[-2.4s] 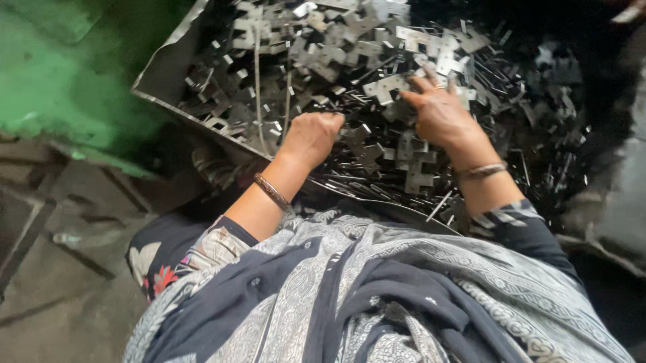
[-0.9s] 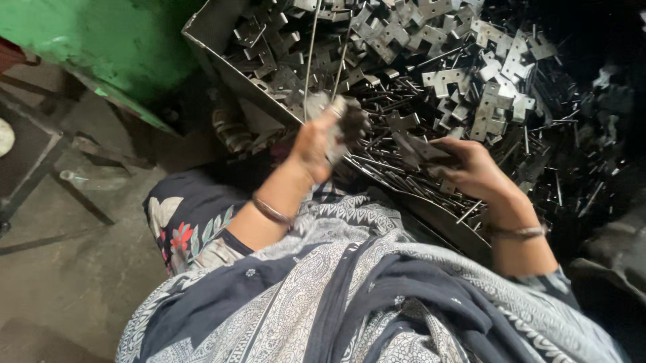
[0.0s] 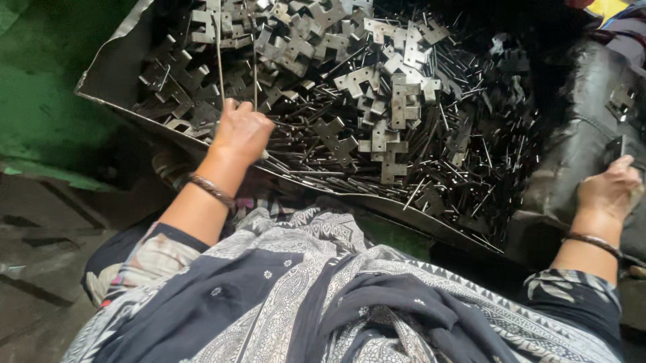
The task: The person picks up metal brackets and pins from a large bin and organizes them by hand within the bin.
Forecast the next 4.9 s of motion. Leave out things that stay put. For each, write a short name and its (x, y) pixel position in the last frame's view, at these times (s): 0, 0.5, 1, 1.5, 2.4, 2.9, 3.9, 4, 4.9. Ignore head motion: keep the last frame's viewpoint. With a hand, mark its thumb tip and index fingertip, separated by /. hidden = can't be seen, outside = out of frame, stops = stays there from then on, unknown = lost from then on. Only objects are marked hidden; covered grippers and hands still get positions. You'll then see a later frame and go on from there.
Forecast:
notched steel bracket with pin: hidden (156, 48) (212, 77) (232, 113) (240, 111) (198, 95) (555, 124) (567, 198) hidden
notched steel bracket: hidden (418, 105) (413, 98) (411, 103) (405, 77) (400, 58) (556, 121) (569, 196) hidden
notched steel bracket: (336, 141) (336, 141) (336, 141) (336, 141) (336, 141) (336, 141) (336, 141) (336, 141) (348, 155)
left hand: (258, 132)/(258, 133) (123, 43)/(125, 47) (203, 65)/(202, 60) (216, 106)/(202, 83) (216, 124)/(208, 111) (196, 78)/(201, 64) (277, 155)/(274, 135) (260, 138)/(267, 130) (253, 142)/(253, 120)
right hand: (606, 176)/(619, 169) (406, 127)/(432, 96) (406, 120)/(435, 87) (422, 108)/(417, 102) (327, 122)/(309, 108) (382, 74)/(384, 56) (529, 128)/(532, 105) (562, 114)/(573, 95) (368, 147)/(348, 117)

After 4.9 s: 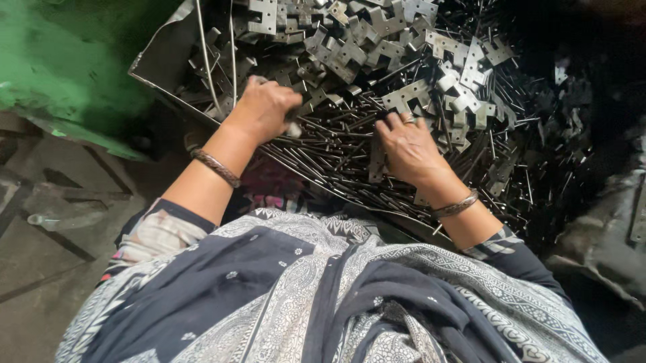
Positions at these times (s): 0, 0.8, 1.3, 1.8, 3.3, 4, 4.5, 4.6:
notched steel bracket with pin: (275, 86) (229, 81) (362, 133) hidden hidden hidden hidden hidden
notched steel bracket: (380, 159) (348, 131) (372, 150) hidden hidden hidden hidden hidden
notched steel bracket with pin: hidden hidden hidden hidden (268, 99) (254, 112) (265, 119) (263, 119)
left hand: (287, 136)/(290, 115) (247, 93)/(229, 38) (373, 121)/(383, 140) (308, 104)/(284, 55) (276, 86)/(275, 81) (258, 89)/(263, 89) (268, 99)/(274, 96) (265, 101)/(270, 97)
right hand: (398, 155)/(382, 122) (374, 148)/(352, 126) (375, 173)/(373, 143) outside outside outside (491, 134)/(495, 112) (492, 139)/(496, 114)

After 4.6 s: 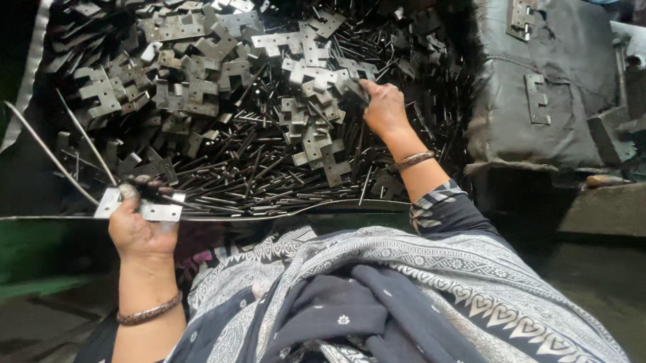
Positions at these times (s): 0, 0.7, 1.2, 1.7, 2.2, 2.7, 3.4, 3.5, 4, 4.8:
notched steel bracket with pin: (139, 207) (154, 188) (174, 189) (200, 182) (247, 162) (521, 20) hidden hidden hidden hidden
notched steel bracket: (355, 91) (571, 79) (547, 97) hidden hidden hidden hidden hidden hidden hidden
notched steel bracket: hidden hidden hidden (372, 87) (271, 136) (519, 12) hidden hidden hidden hidden
notched steel bracket with pin: hidden hidden hidden hidden hidden hidden (130, 109) (134, 98) (150, 112) (463, 38)
notched steel bracket: hidden hidden hidden hidden hidden hidden (352, 68) (350, 70) (399, 66) (464, 30)
left hand: (131, 187)/(133, 182) (144, 163)/(150, 169) (179, 172)/(176, 163) (206, 168)/(208, 154) (241, 152)/(256, 133) (188, 117)/(186, 101) (137, 101)/(147, 95) (156, 97)/(158, 91) (188, 113)/(187, 111) (184, 86)/(137, 80)
right hand: (370, 105)/(361, 82) (557, 104)/(567, 83) (419, 75)/(412, 64) (387, 77)/(385, 69) (278, 145)/(250, 118) (508, 46)/(511, 25) (350, 84)/(336, 47) (351, 83)/(341, 52) (436, 62)/(426, 37) (478, 59)/(482, 34)

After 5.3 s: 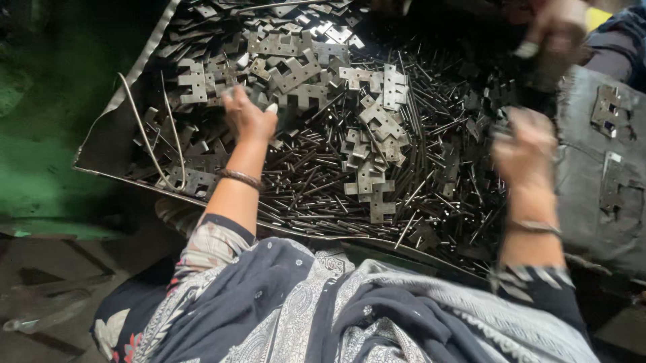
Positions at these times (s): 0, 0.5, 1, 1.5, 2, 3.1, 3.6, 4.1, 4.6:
notched steel bracket with pin: (252, 98) (277, 98) (326, 134) (308, 147) (593, 131) (611, 189) hidden hidden hidden
notched steel bracket: (395, 87) (396, 81) (415, 101) (371, 143) (599, 125) (614, 189) hidden hidden hidden
notched steel bracket with pin: hidden hidden hidden hidden hidden (384, 160) (364, 153) (431, 147) hidden
notched steel bracket: hidden hidden hidden (410, 107) (410, 107) (455, 113) (420, 141) (430, 134) hidden
left hand: (276, 109)/(238, 88) (296, 99)/(293, 92) (313, 137)/(319, 131) (309, 135)/(324, 132) (303, 122)/(275, 107) (373, 151)/(382, 137) (356, 148)/(357, 138) (366, 138)/(362, 126) (272, 116)/(278, 102)
right hand: (509, 139)/(512, 118) (397, 105)/(399, 54) (423, 101)/(428, 79) (378, 153)/(380, 142) (582, 157)/(611, 142) (464, 113)/(460, 108) (430, 149)/(443, 116) (453, 158)/(450, 137) (582, 159)/(592, 151)

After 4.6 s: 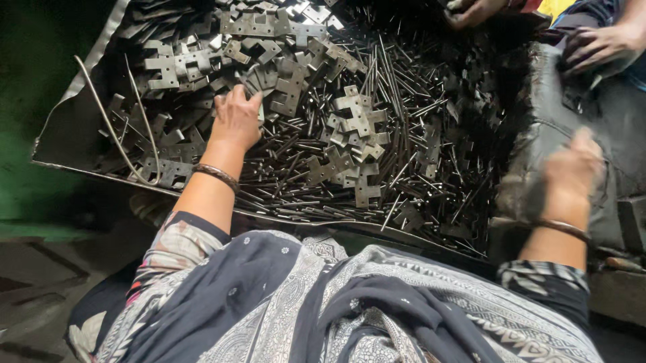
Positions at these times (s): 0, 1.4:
notched steel bracket: (252, 96) (293, 123)
left hand: (252, 113)/(259, 99) (297, 131)/(295, 125)
right hand: (560, 148)/(570, 140) (381, 157)/(381, 120)

